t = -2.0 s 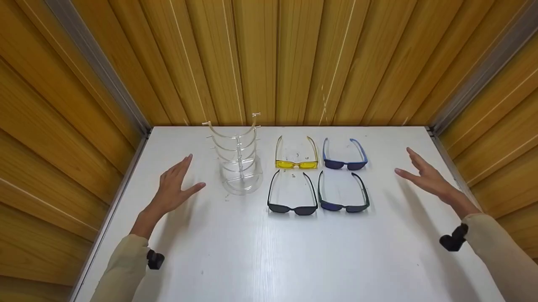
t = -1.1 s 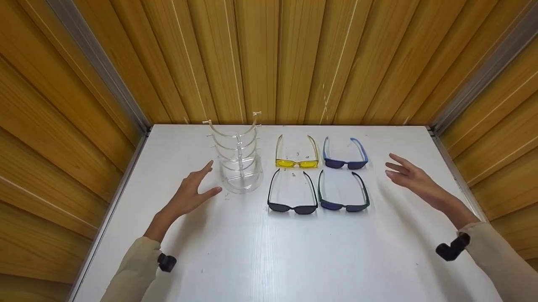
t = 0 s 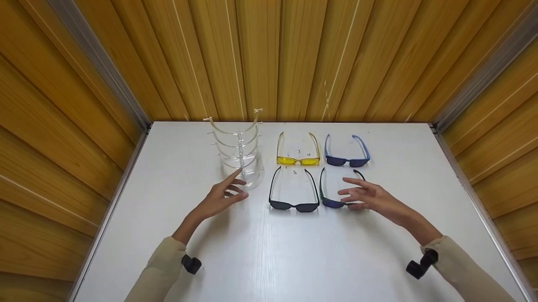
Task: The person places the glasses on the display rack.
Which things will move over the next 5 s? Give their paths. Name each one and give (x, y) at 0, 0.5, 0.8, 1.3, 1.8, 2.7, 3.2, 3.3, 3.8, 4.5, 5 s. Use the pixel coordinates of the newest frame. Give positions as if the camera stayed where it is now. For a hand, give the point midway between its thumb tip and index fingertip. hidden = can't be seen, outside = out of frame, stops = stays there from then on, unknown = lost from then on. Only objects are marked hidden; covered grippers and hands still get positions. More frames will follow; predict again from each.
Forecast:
black sunglasses: (294, 205) (294, 205) (294, 205) (294, 205) (292, 209) (284, 217) (280, 219) (279, 219) (274, 217) (264, 208) (257, 199)
left hand: (249, 184) (264, 192) (268, 191) (273, 192) (273, 194) (263, 202) (259, 205) (258, 205) (253, 204) (241, 199) (235, 193)
right hand: (351, 190) (335, 201) (329, 202) (326, 204) (325, 205) (313, 208) (305, 209) (305, 209) (301, 205) (290, 192) (283, 183)

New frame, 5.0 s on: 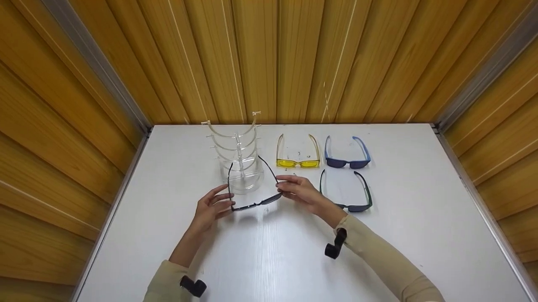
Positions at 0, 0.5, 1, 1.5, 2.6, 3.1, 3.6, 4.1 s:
black sunglasses: (256, 202) (250, 194) (246, 185) (244, 175) stops
left hand: (234, 196) (228, 189) (224, 182) (222, 171) (222, 169) (221, 169) (214, 175) (218, 186)
right hand: (282, 185) (278, 179) (273, 172) (269, 164) (267, 164) (268, 164) (279, 165) (300, 173)

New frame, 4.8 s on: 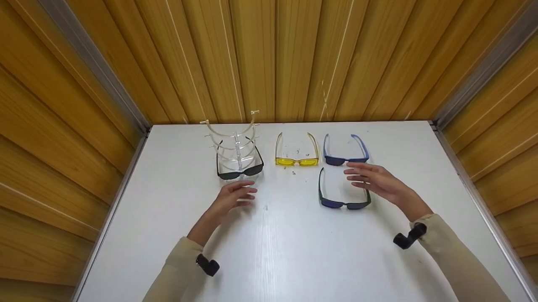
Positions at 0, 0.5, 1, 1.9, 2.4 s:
left hand: (257, 189) (288, 194) (313, 190) (324, 191) (315, 194)
right hand: (354, 171) (388, 182) (385, 191) (374, 199) (365, 200)

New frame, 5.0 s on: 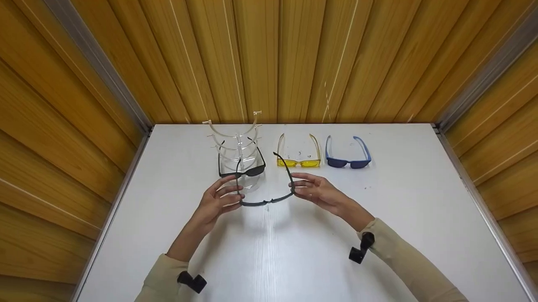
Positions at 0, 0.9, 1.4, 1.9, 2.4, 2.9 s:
green-framed sunglasses: (268, 200) (254, 183) (245, 171) (242, 165) stops
left hand: (242, 190) (228, 176) (221, 167) (218, 160) stops
right hand: (298, 185) (283, 171) (275, 161) (270, 155) stops

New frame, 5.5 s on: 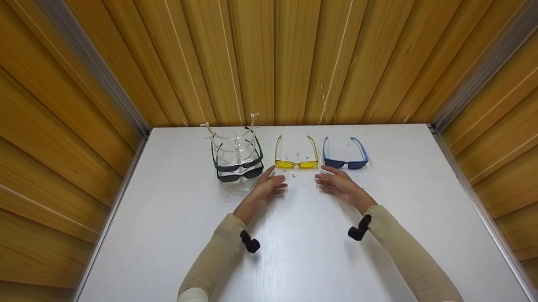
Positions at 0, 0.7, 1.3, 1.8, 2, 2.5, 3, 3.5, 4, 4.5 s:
yellow glasses: (297, 164) (297, 168) (300, 185) (299, 192) (299, 192) (298, 193) (301, 195) (304, 190) (304, 188) (297, 191)
left hand: (283, 175) (285, 175) (285, 193) (275, 190) (274, 183) (280, 185) (281, 187) (280, 179) (279, 176) (271, 179)
right hand: (326, 174) (323, 175) (329, 190) (331, 191) (332, 183) (325, 184) (328, 185) (333, 180) (335, 178) (328, 177)

